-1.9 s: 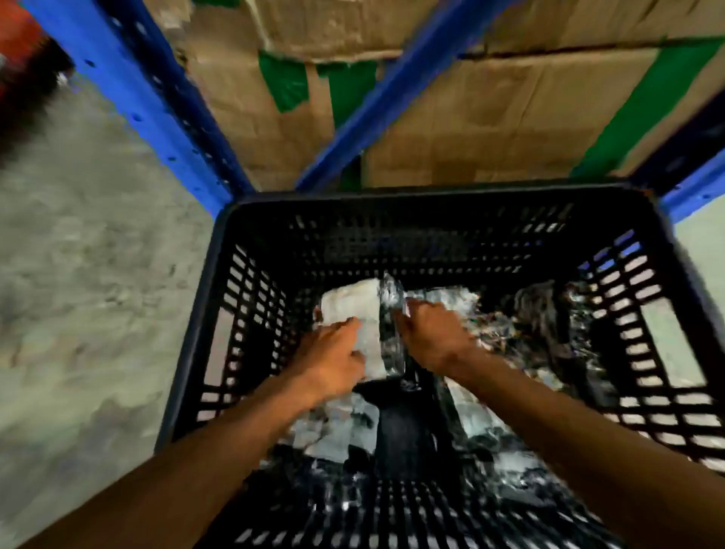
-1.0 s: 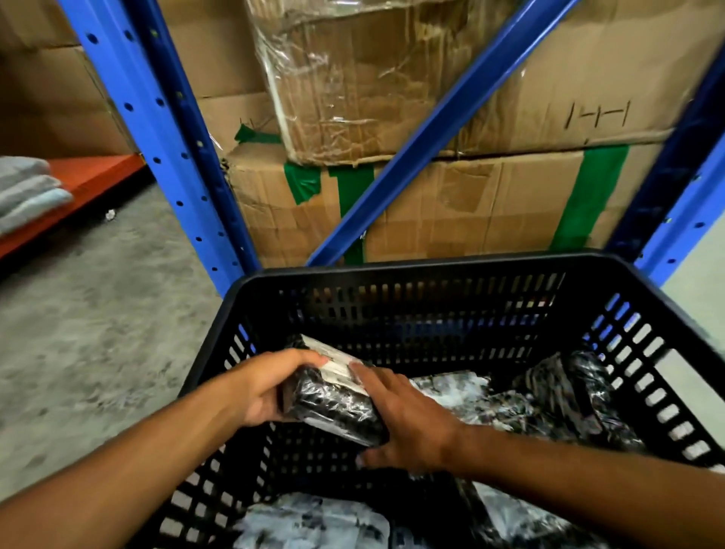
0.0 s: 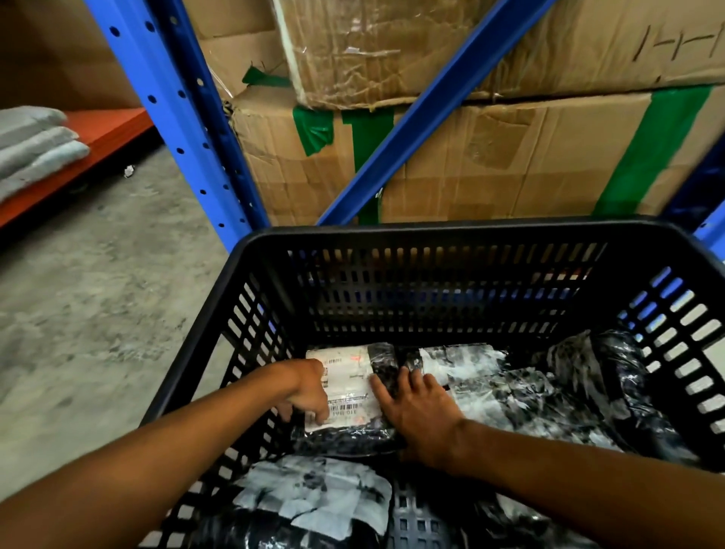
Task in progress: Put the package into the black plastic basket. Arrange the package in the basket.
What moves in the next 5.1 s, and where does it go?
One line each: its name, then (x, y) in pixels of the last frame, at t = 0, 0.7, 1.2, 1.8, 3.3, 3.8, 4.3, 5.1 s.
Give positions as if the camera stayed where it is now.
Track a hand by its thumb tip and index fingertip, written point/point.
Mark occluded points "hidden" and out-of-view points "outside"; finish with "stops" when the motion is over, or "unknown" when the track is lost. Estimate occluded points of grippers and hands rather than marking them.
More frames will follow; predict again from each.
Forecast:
small black wrapped package with white label: (349, 398) (361, 402) (374, 372) (348, 404) (331, 392) hidden hidden hidden
black wrapped package with large pale label: (304, 504) (304, 504) (304, 504) (304, 504) (271, 512) (352, 466) (340, 402) (326, 388)
left hand: (322, 421)/(317, 377) (330, 359)/(336, 330) (365, 333)/(337, 344) (340, 385)/(333, 360) (273, 473)/(301, 431) (328, 379)/(313, 320) (333, 323)/(289, 306) (320, 356)/(318, 326)
right hand: (393, 440)/(371, 365) (361, 363)/(374, 319) (394, 312)/(417, 322) (354, 390)/(390, 330) (315, 458)/(309, 432) (389, 379)/(388, 348) (380, 325)/(406, 361) (366, 373)/(379, 328)

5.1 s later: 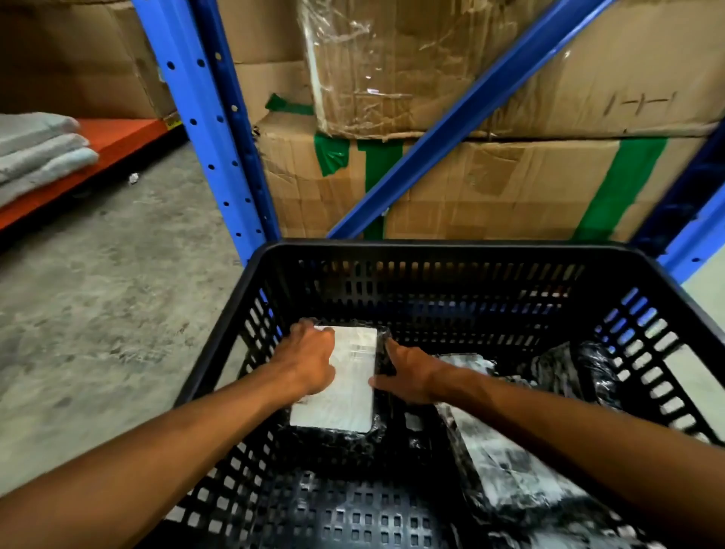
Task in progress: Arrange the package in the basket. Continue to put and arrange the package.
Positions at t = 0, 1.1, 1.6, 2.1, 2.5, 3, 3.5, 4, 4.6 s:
black wrapped package with large pale label: (338, 387) (356, 379) (356, 379) hidden hidden hidden hidden hidden hidden
black wrapped package with bold barcode and QR label: (517, 466) (515, 366) (441, 370) (354, 370) (339, 364) (333, 356) stops
black wrapped package with pink-marked label: (467, 364) (467, 364) (467, 364) (467, 364) (467, 364) (461, 413) (459, 395) (456, 372) (502, 393)
left hand: (329, 360)/(327, 332) (491, 370)/(468, 338) (410, 283)/(406, 320) (348, 347)/(334, 332) (327, 334)/(315, 324) (437, 357)/(443, 340) (479, 431)/(447, 367) (457, 366)/(452, 362) (474, 391)/(446, 377)
right hand: (372, 377)/(384, 337) (537, 345)/(535, 310) (475, 331)/(470, 328) (378, 338)/(385, 348) (370, 330)/(383, 342) (477, 362)/(486, 381) (478, 341)/(481, 367) (479, 278)/(474, 324) (508, 318)/(531, 343)

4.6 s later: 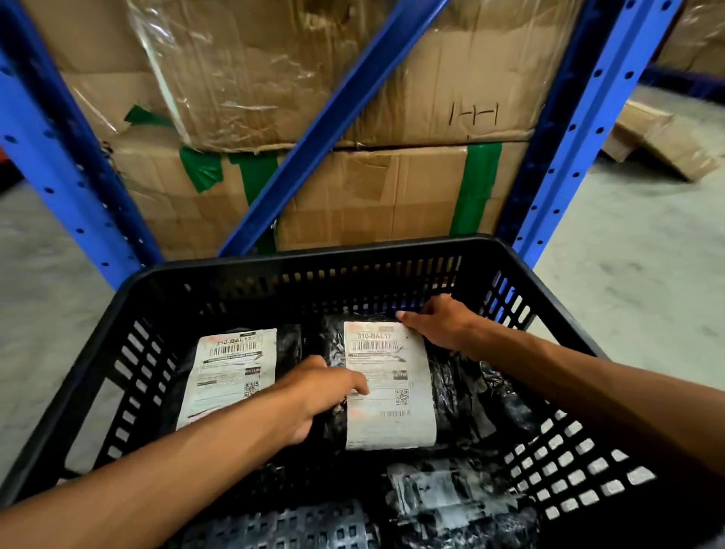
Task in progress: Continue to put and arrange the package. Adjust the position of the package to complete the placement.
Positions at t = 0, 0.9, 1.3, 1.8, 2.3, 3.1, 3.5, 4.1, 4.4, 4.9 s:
black wrapped package with pink-marked label: (385, 383) (366, 388) (363, 411) (363, 411) hidden hidden hidden hidden hidden hidden
black wrapped package with mostly blank label: (455, 501) (455, 501) (456, 522) (411, 470) (376, 386) (366, 384) (368, 396) stops
black package in crinkled clear wrap: (489, 396) (489, 396) (489, 396) (489, 396) (489, 396) (476, 401) (494, 401) (379, 318) (367, 361) (393, 359)
left hand: (369, 386)/(345, 378) (375, 382)/(355, 354) (434, 497)/(404, 511) (387, 487)/(380, 419) (349, 350)/(321, 336) (371, 394)/(355, 348) (389, 359)/(369, 344) (309, 273)/(370, 320) (349, 355)/(333, 306) (356, 355)/(356, 297)
right hand: (397, 310)/(418, 330) (387, 353)/(397, 358) (451, 504)/(493, 511) (464, 483)/(445, 431) (396, 338)/(402, 340) (441, 353)/(449, 331) (461, 365)/(451, 336) (423, 342)/(391, 282) (438, 399)/(397, 340) (436, 322)/(428, 311)

